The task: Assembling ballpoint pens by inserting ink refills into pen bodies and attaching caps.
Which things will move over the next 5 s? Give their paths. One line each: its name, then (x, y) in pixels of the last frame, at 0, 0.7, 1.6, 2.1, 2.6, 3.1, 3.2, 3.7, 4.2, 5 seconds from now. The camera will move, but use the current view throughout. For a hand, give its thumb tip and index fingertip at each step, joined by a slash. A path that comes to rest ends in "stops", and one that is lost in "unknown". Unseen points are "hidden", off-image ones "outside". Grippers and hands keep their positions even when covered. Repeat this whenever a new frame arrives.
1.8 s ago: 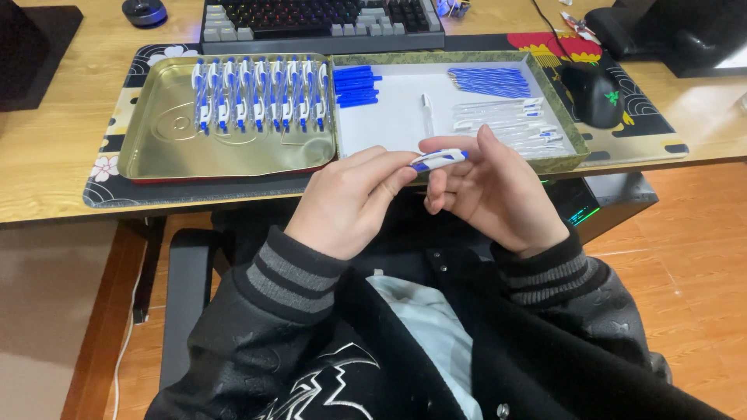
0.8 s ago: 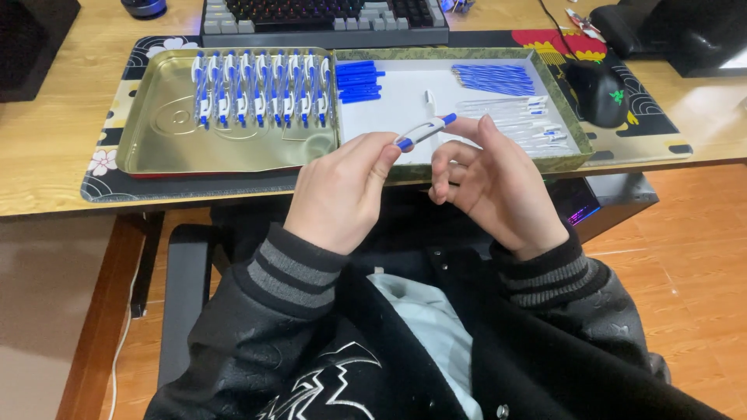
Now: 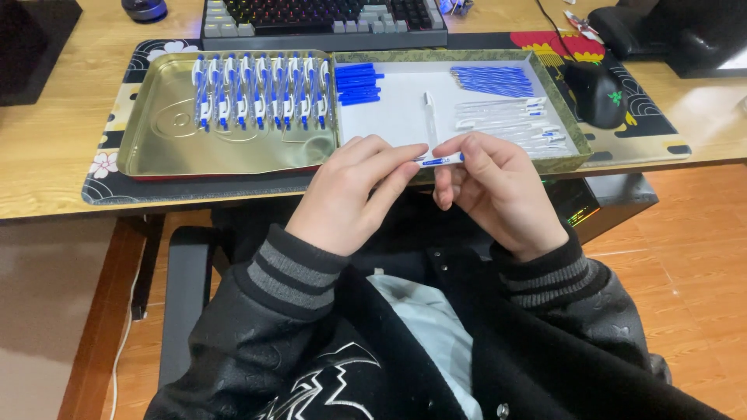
assembled blue and white pen: (418, 163) (299, 90) (136, 122) (165, 107) (180, 93) stops
left hand: (410, 171)/(426, 147) (285, 102)/(299, 100) (112, 144)/(129, 136) (144, 121)/(144, 129) (168, 107)/(177, 108) (176, 103)/(192, 110) (178, 98)/(197, 118) (190, 85)/(201, 121) (191, 83)/(196, 97) (225, 104)/(229, 104)
right hand: (467, 144)/(436, 156) (459, 143)/(428, 135) (446, 149)/(418, 145) (455, 146)/(428, 144) (453, 148)/(427, 148) (452, 149)/(426, 148) (452, 148)/(426, 148) (494, 118)/(468, 117) (503, 127)/(507, 123) (517, 119)/(517, 123)

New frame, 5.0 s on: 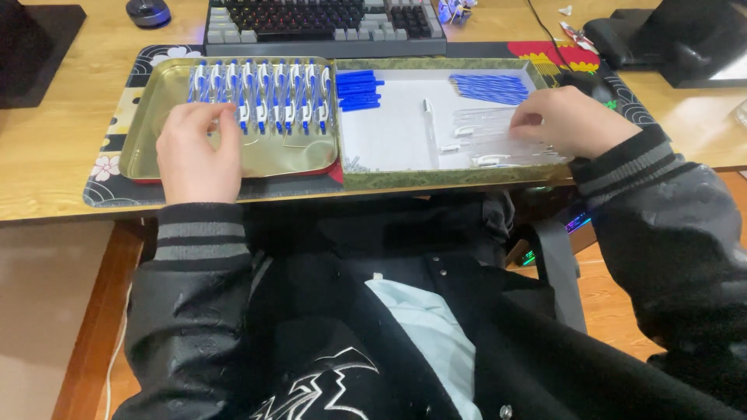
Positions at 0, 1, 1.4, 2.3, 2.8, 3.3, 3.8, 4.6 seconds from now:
clear pen barrel with white clip: hidden (460, 81) (404, 87) (342, 70) (293, 84) (288, 112) (325, 151) (330, 147)
left hand: (228, 110)/(231, 110) (323, 124)/(334, 113) (365, 142)/(368, 113) (315, 118)/(314, 105) (242, 88)/(248, 82) (307, 119)/(299, 83) (345, 144)/(345, 138) (348, 139)/(354, 134)
right hand: (515, 128)/(515, 131) (472, 100)/(469, 101) (384, 114)/(381, 111) (358, 163)/(359, 167) (368, 157)/(364, 159) (366, 136)/(368, 142) (363, 133)/(366, 142) (407, 84)/(405, 83)

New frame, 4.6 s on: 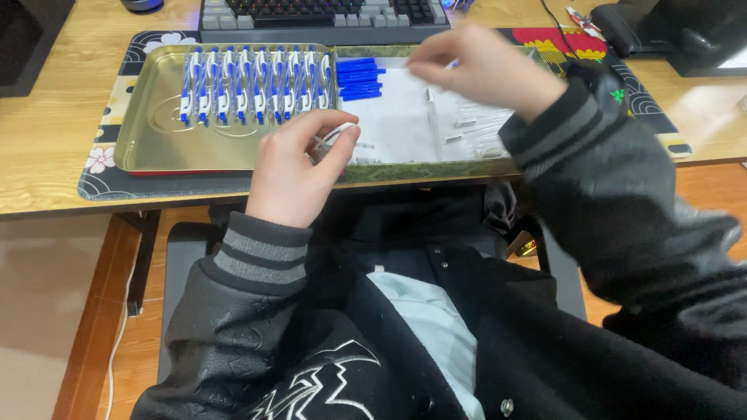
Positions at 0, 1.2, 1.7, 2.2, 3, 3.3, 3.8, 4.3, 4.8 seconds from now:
clear pen barrel with white clip: (331, 138) (320, 139) (328, 146) (326, 144) (325, 139) (311, 133) (304, 133) (305, 134) (320, 137)
thin blue ink refill: hidden (482, 36) (416, 107) (412, 106) (358, 119) hidden hidden hidden hidden
left hand: (350, 129)/(356, 125) (341, 129)/(353, 122) (358, 136)/(360, 142) (357, 134)/(358, 135) (354, 128)/(350, 126) (335, 119)/(337, 121) (328, 117)/(331, 121) (331, 120)/(331, 122) (346, 126)/(345, 125)
right hand: (411, 72)/(409, 70) (491, 45)/(493, 42) (427, 101)/(425, 101) (418, 98)/(418, 108) (363, 119)/(349, 96) (372, 88)/(367, 60) (375, 101)/(376, 91) (382, 92)/(385, 99) (406, 81)/(396, 57)

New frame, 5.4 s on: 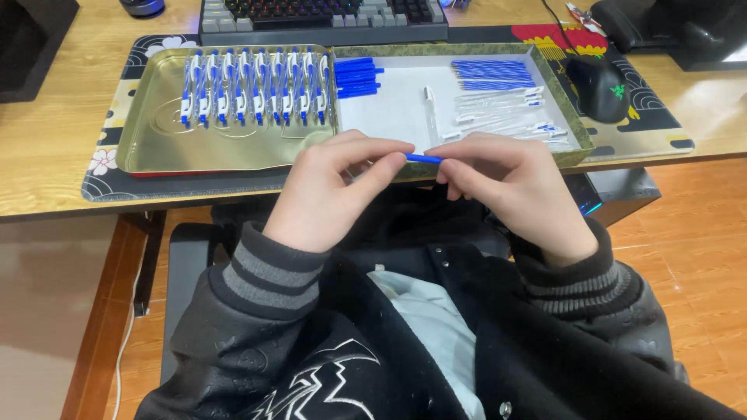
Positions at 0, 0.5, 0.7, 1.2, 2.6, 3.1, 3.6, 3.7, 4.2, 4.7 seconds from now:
clear pen barrel with white clip: (360, 171) (378, 183) (384, 182) (382, 178) (392, 171) (393, 170) (401, 173) (404, 168) stops
blue plastic plunger cap: (428, 160) (442, 169) (445, 165) (439, 153) (426, 174) (424, 170) (434, 172) (434, 166) (431, 171) (427, 167)
left hand: (400, 159)/(413, 150) (411, 180)/(421, 167) (415, 176)/(424, 169) (414, 169)/(421, 164) (397, 173)/(403, 166) (405, 177)/(410, 163) (411, 181)/(415, 165) (409, 176)/(416, 161) (409, 177)/(413, 166) (405, 173)/(411, 160)
right hand: (446, 167)/(426, 160) (443, 175)/(432, 163) (444, 171)/(433, 162) (449, 151)/(460, 142) (447, 179)/(420, 171) (446, 173)/(425, 167) (460, 159)/(413, 163) (464, 149)/(411, 154) (457, 155)/(419, 168) (449, 154)/(418, 161)

